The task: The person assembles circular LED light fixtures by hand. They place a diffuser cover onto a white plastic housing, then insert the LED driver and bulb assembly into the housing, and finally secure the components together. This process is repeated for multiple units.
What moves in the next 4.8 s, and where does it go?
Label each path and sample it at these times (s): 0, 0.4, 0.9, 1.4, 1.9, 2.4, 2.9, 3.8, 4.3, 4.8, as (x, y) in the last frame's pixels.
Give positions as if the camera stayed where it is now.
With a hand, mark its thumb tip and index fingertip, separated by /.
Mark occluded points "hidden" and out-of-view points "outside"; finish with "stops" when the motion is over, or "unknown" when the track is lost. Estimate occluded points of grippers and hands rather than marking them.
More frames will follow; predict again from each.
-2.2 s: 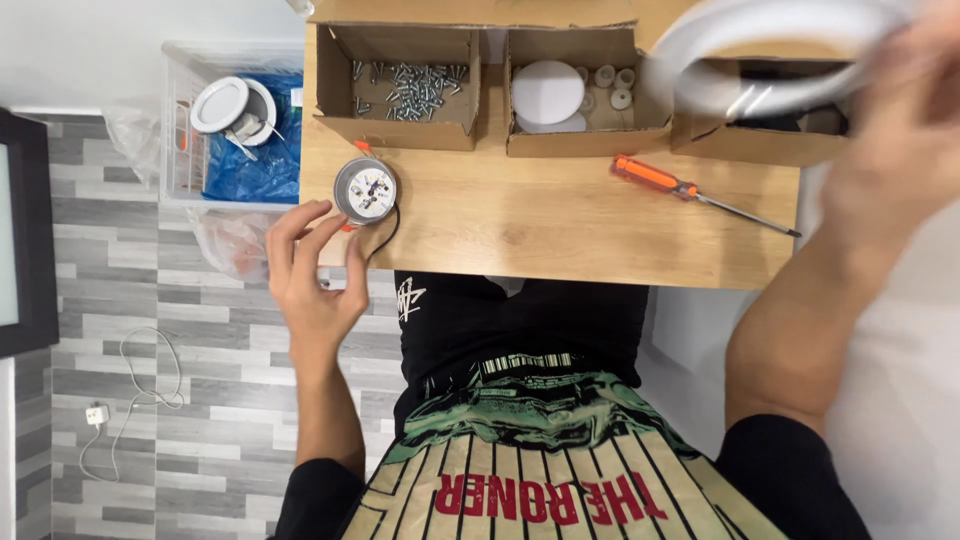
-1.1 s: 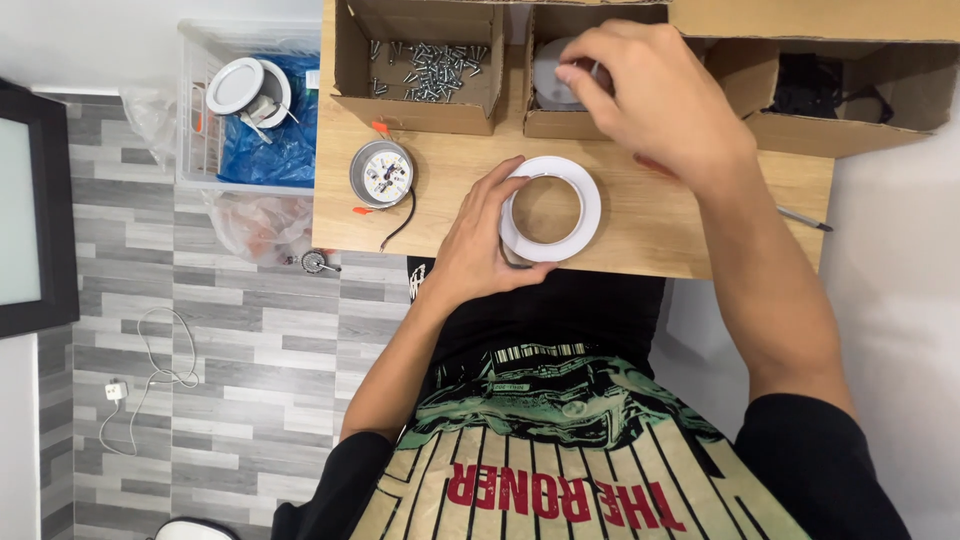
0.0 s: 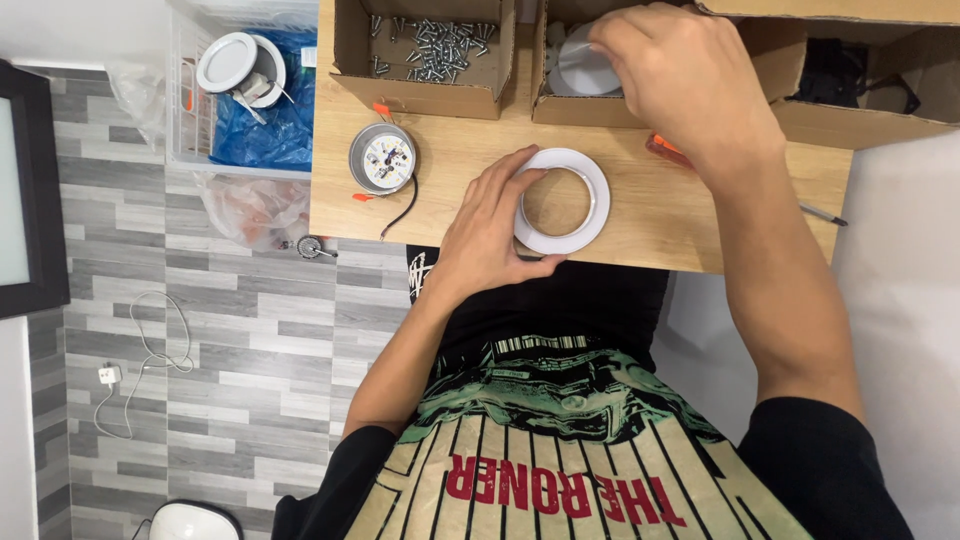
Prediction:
white diffuser disc: (588, 56) (632, 66) (654, 107) (630, 119) (593, 175) (569, 188) (565, 195) stops
left hand: (560, 258)/(543, 172) (566, 259)/(541, 171) (567, 261)/(543, 173) (568, 260)/(545, 172) (571, 258)/(542, 169) (579, 230)/(564, 172) (569, 235)/(557, 177) (566, 238)/(555, 179) (566, 237)/(557, 188) (567, 234)/(557, 191)
right hand: (608, 40)/(606, 40) (684, 44)/(671, 43) (699, 80)/(701, 86) (676, 121)/(708, 119) (624, 164)/(640, 146) (599, 183)/(605, 161) (622, 174)/(622, 158) (595, 189)/(604, 171) (588, 196)/(589, 185) (580, 199)/(578, 192)

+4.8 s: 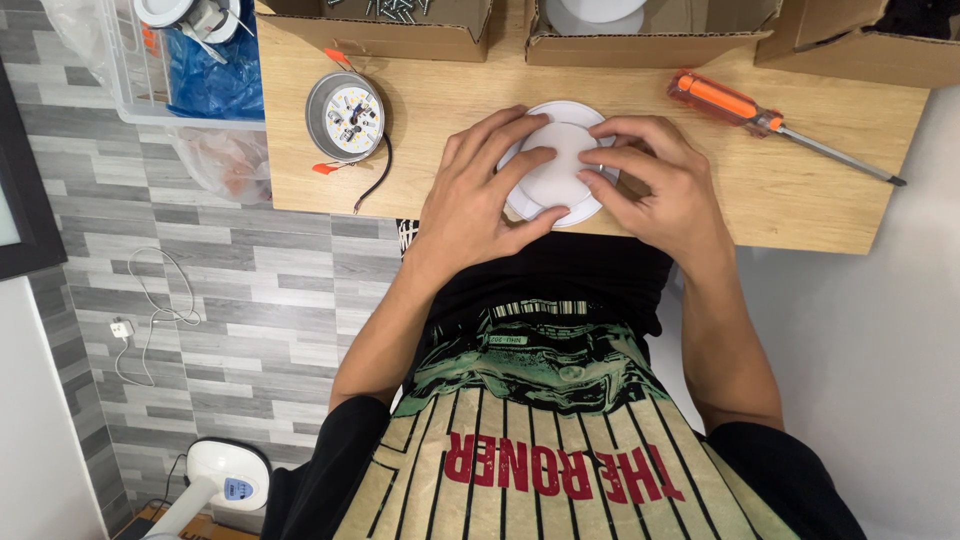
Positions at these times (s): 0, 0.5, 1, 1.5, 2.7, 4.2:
metal LED module with orange clips: (346, 116) (346, 116) (346, 116) (346, 116) (355, 129) (560, 160)
left hand: (567, 207)/(556, 157) (569, 204)/(556, 162) (546, 186)/(545, 174) (548, 181)/(542, 178) (385, 157)/(372, 159) (552, 178)/(549, 121)
right hand: (583, 166)/(581, 158) (585, 165)/(584, 159) (585, 165)/(586, 160) (571, 194)/(575, 194) (603, 156)/(604, 154) (580, 165)/(588, 117)

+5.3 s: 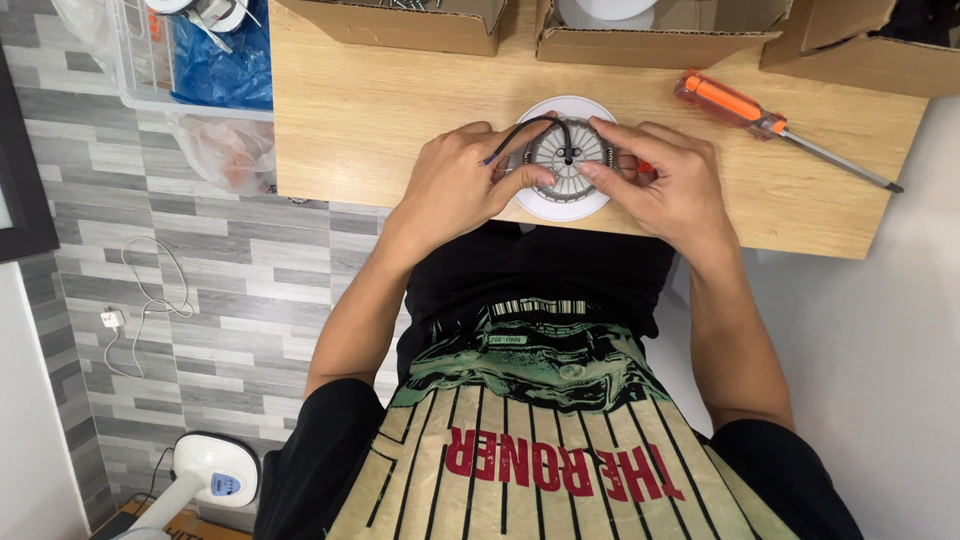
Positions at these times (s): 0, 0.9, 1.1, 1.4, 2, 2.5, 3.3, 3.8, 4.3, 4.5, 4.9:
white plastic housing ring: (566, 159) (563, 159) (562, 160) (561, 159) (560, 157) (577, 156) (611, 195) (605, 194) (612, 191) (602, 190) (594, 196)
metal LED module with orange clips: (566, 158) (563, 159) (562, 160) (561, 159) (561, 160) (567, 158) (571, 203) (575, 201) (581, 190) (573, 187) (563, 200)
left hand: (551, 177)/(548, 129) (555, 177)/(549, 127) (552, 177)/(547, 129) (555, 175)/(546, 120) (555, 222)/(579, 112) (568, 207)/(577, 114) (592, 253)/(601, 151) (590, 252)/(598, 151) (586, 238)/(583, 131) (574, 222)/(578, 139) (576, 245)/(570, 143)
right hand: (585, 163)/(590, 122) (578, 168)/(585, 123) (578, 172)/(583, 126) (577, 175)/(585, 126) (574, 171)/(583, 124) (578, 162)/(624, 102) (567, 282)/(616, 114) (565, 278)/(608, 104) (589, 268)/(623, 93) (572, 267)/(618, 98) (569, 275)/(600, 102)

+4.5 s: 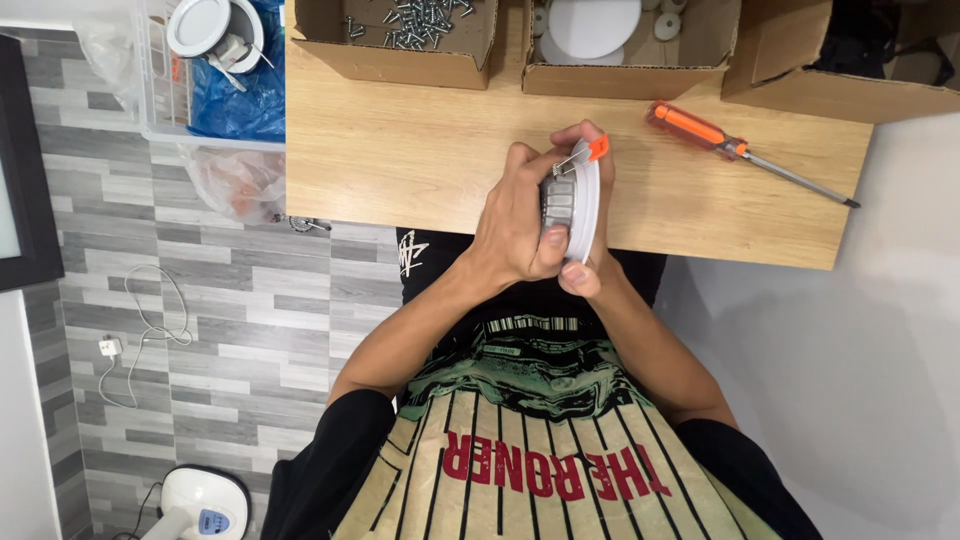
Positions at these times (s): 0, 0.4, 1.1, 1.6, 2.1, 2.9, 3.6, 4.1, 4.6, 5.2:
white plastic housing ring: (585, 204) (577, 209) (601, 210) (589, 219) (560, 216) (544, 182) (354, 151) (167, 78) (219, 95) (217, 92)
white diffuser disc: hidden hidden hidden hidden (564, 219) (544, 182) (352, 154) (265, 115) (218, 94) (217, 91)
metal LED module with orange clips: (558, 201) (550, 212) (572, 212) (563, 222) (528, 211) (544, 187) (353, 157) hidden hidden hidden
left hand: (560, 233)/(563, 161) (563, 254)/(556, 164) (590, 260)/(581, 163) (577, 271)/(573, 174) (538, 263)/(537, 173) (494, 199)/(510, 162) (295, 153)/(296, 113) (135, 85)/(138, 76) (238, 114)/(233, 110) (213, 115)/(231, 117)
right hand: (560, 275)/(596, 123) (557, 282)/(580, 127) (577, 290)/(619, 128) (557, 288)/(588, 141) (510, 285)/(579, 146) (572, 212)/(604, 131) (589, 199)/(579, 167) (570, 188)/(569, 167) (574, 179)/(577, 164) (574, 179)/(577, 168)

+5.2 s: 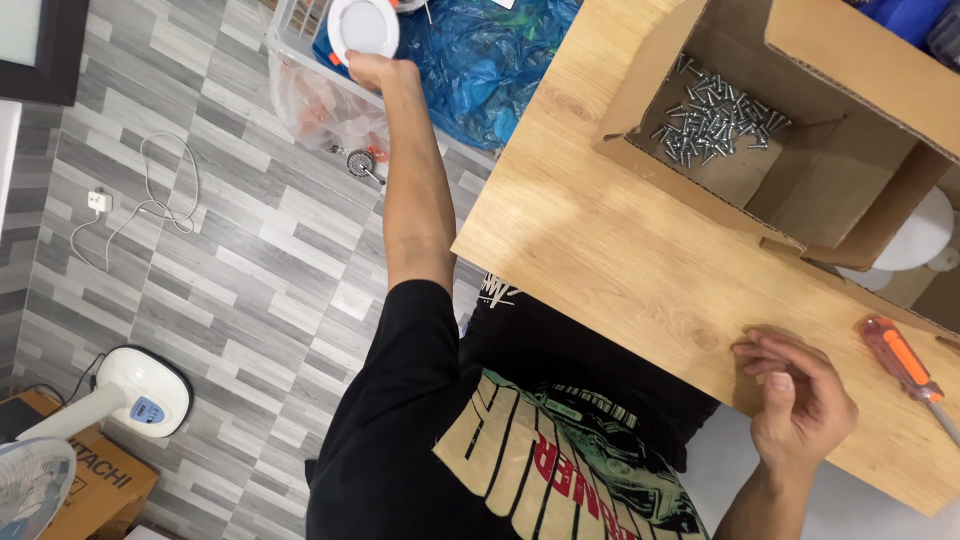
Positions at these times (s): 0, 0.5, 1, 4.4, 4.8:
white plastic housing ring: (363, 29) (356, 26) (345, 25) (390, 91) (390, 91)
white diffuser disc: (363, 27) (356, 25) (345, 24) (390, 91) (390, 91)
left hand: (352, 54)/(362, 56) (332, 51)/(350, 67) (337, 39)/(339, 62) unknown
right hand: (777, 368)/(767, 342) (776, 365)/(765, 341) (782, 368)/(766, 343) (769, 418)/(768, 398) (799, 406)/(799, 368)

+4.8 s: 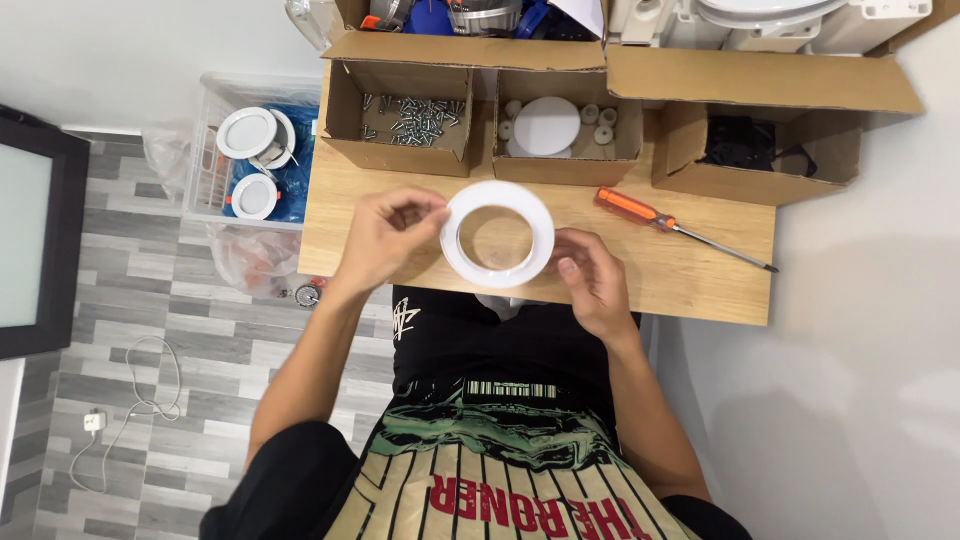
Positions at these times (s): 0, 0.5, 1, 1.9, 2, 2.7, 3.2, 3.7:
white plastic housing ring: (497, 234) (511, 250) (508, 249) (508, 248) (506, 248) (505, 247) (487, 248) (499, 249)
white diffuser disc: (546, 125) (546, 125) (546, 125) (542, 104) (544, 116) (551, 128) (504, 247) (511, 235)
left hand: (452, 217)/(452, 205) (472, 237)/(476, 220) (470, 229)/(474, 219) (470, 228)/(468, 222) (470, 229)/(469, 222) (473, 230)/(469, 225) (512, 282)/(490, 216) (521, 278)/(503, 216)
right hand: (560, 258)/(551, 234) (538, 247)/(549, 215) (540, 157)/(545, 143) (564, 110)/(561, 119) (575, 121)/(560, 116) (559, 125)/(550, 126) (524, 231)/(498, 246) (538, 237)/(525, 231)

